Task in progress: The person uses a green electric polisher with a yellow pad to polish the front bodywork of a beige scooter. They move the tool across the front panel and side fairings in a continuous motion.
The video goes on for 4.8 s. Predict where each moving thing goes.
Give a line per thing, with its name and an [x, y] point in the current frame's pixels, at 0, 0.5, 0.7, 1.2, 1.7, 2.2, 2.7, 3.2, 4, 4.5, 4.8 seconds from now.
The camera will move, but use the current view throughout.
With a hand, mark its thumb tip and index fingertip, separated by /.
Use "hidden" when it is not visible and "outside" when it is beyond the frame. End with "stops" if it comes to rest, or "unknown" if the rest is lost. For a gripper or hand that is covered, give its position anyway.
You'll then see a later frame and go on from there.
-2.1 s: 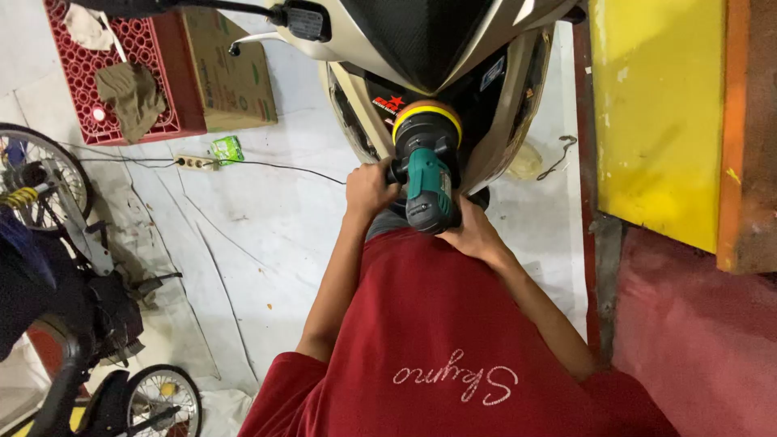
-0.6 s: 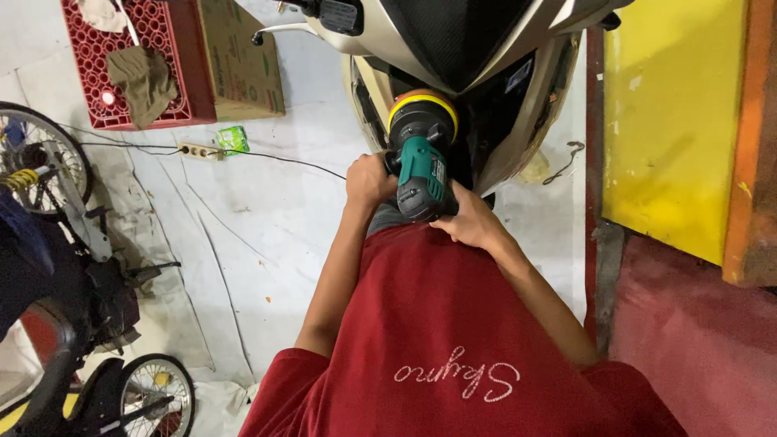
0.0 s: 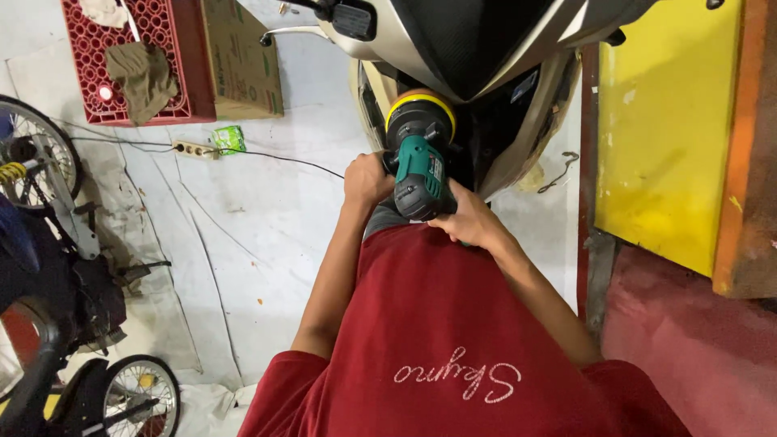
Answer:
green electric polisher with yellow pad: [419, 154] [415, 149] [415, 146] [409, 143] stops
right hand: [425, 221]/[432, 188] [423, 216]/[430, 184] [427, 213]/[433, 185] [424, 211]/[427, 171] [421, 209]/[434, 173] [418, 209]/[431, 164] [421, 206]/[441, 163] [420, 205]/[438, 167] [420, 206]/[442, 164] [420, 208]/[435, 173] [419, 209]/[431, 171]

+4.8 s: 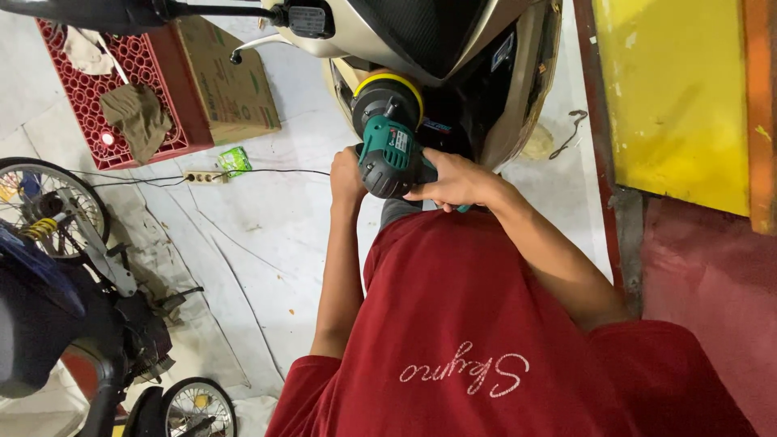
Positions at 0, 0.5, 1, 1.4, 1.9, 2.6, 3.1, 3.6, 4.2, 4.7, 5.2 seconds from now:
green electric polisher with yellow pad: [388, 134] [390, 136] [394, 141] [397, 141] [396, 147] [402, 149] [400, 153] [409, 154] [413, 157] [422, 158] [432, 156]
left hand: [380, 158]/[372, 158] [383, 161]/[373, 162] [383, 164]/[375, 163] [387, 163]/[379, 164] [386, 166]/[375, 171] [392, 166]/[381, 168] [388, 170]/[378, 175] [403, 170]/[388, 171] [404, 172]/[386, 178] [413, 170]/[395, 172] [412, 180]/[400, 172]
right hand: [408, 199]/[418, 157] [411, 200]/[420, 153] [412, 207]/[419, 153] [417, 208]/[433, 159] [416, 212]/[428, 165] [423, 214]/[439, 165] [420, 218]/[428, 182] [429, 219]/[438, 181] [436, 222]/[436, 184] [440, 223]/[439, 177] [450, 222]/[450, 178]

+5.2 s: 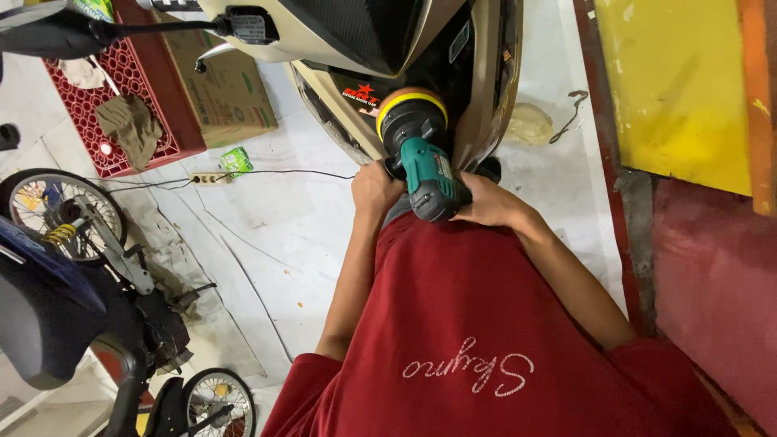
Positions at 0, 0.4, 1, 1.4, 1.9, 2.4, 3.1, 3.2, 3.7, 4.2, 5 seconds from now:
green electric polisher with yellow pad: [421, 153] [427, 146] [427, 142] [431, 139] [432, 135] [432, 132] [435, 129] [435, 128] [437, 127] stops
left hand: [404, 178]/[393, 171] [405, 165]/[392, 167] [403, 164]/[387, 168] [401, 166]/[392, 161] [404, 159]/[394, 157] [403, 159]/[394, 157] [403, 159]/[391, 157] [404, 158]/[393, 155] [405, 158]/[393, 154] [405, 157]/[398, 153] [409, 156]/[401, 150]
right hand: [444, 218]/[439, 175] [453, 212]/[445, 183] [454, 208]/[451, 185] [458, 204]/[454, 186] [461, 197]/[456, 176] [460, 196]/[455, 179] [462, 196]/[458, 179] [463, 196]/[465, 186] [466, 194]/[465, 184] [466, 199]/[467, 190] [469, 194]/[464, 185]

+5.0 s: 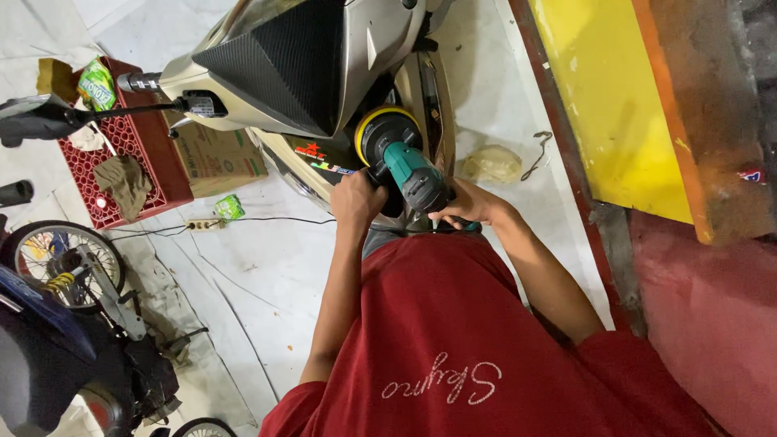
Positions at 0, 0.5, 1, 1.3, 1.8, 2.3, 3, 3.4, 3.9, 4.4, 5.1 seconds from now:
left hand: [378, 184]/[371, 179] [376, 186]/[369, 182] [376, 181]/[372, 176] [379, 181]/[372, 175] [380, 176]/[372, 172] [382, 172]/[375, 171] [386, 173]/[375, 174] [387, 177]/[377, 182] [384, 189]/[378, 189] [387, 196]/[381, 194] [397, 189]/[390, 185]
right hand: [432, 217]/[429, 208] [431, 217]/[431, 209] [433, 214]/[439, 210] [433, 211]/[440, 209] [435, 210]/[444, 207] [436, 207]/[442, 204] [435, 209]/[440, 198] [435, 210]/[440, 198] [434, 215]/[435, 198] [432, 221]/[429, 203] [442, 216]/[442, 199]

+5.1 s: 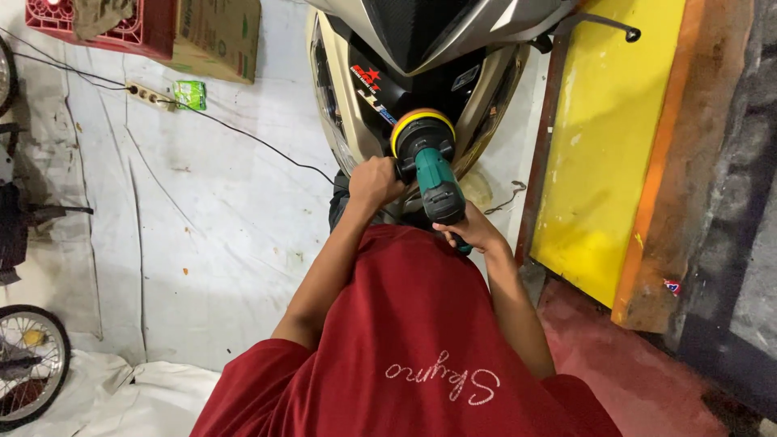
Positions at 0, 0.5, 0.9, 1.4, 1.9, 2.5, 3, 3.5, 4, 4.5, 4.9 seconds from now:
green electric polisher with yellow pad: [432, 165] [435, 160] [438, 155] [447, 148] [454, 141] [456, 142] [445, 153] [432, 163] [426, 174] [418, 181] [412, 185]
left hand: [396, 181]/[390, 174] [397, 176]/[392, 170] [399, 174]/[392, 170] [410, 166]/[399, 165] [417, 160]/[405, 157] [419, 159]/[408, 157] [409, 173]/[401, 166] [400, 181]/[393, 172] [409, 186]/[395, 176] [402, 194]/[392, 183] [390, 202]/[387, 190]
right hand: [433, 226]/[437, 211] [437, 223]/[443, 215] [440, 219]/[446, 207] [451, 211]/[456, 202] [459, 206]/[465, 197] [460, 206]/[466, 196] [454, 216]/[454, 203] [439, 227]/[440, 214] [441, 231]/[430, 208] [430, 233]/[427, 212] [427, 234]/[422, 207]

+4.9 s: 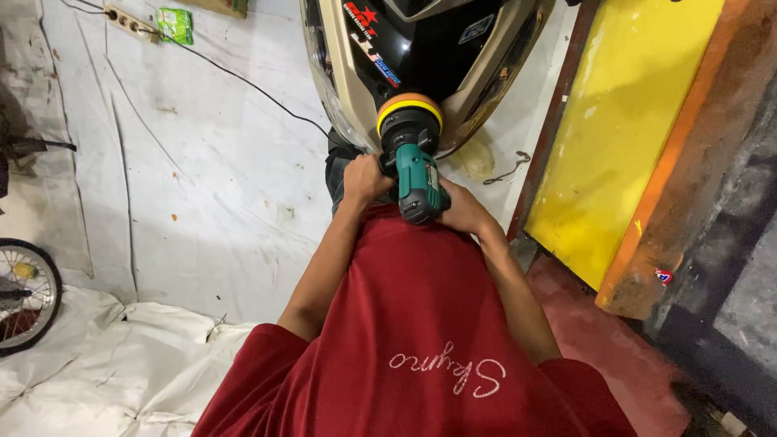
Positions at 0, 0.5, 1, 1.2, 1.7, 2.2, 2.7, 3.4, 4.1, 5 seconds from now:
green electric polisher with yellow pad: [413, 158] [410, 160] [405, 162] [404, 164] [404, 163] [403, 160] [405, 154] [415, 148] [414, 140] [404, 133]
left hand: [388, 173]/[385, 159] [390, 175]/[384, 164] [396, 174]/[386, 163] [396, 176]/[388, 164] [399, 177]/[390, 163] [395, 172]/[386, 166] [397, 166]/[388, 157] [406, 165]/[386, 159] [406, 160]/[387, 156] [397, 152]/[382, 153]

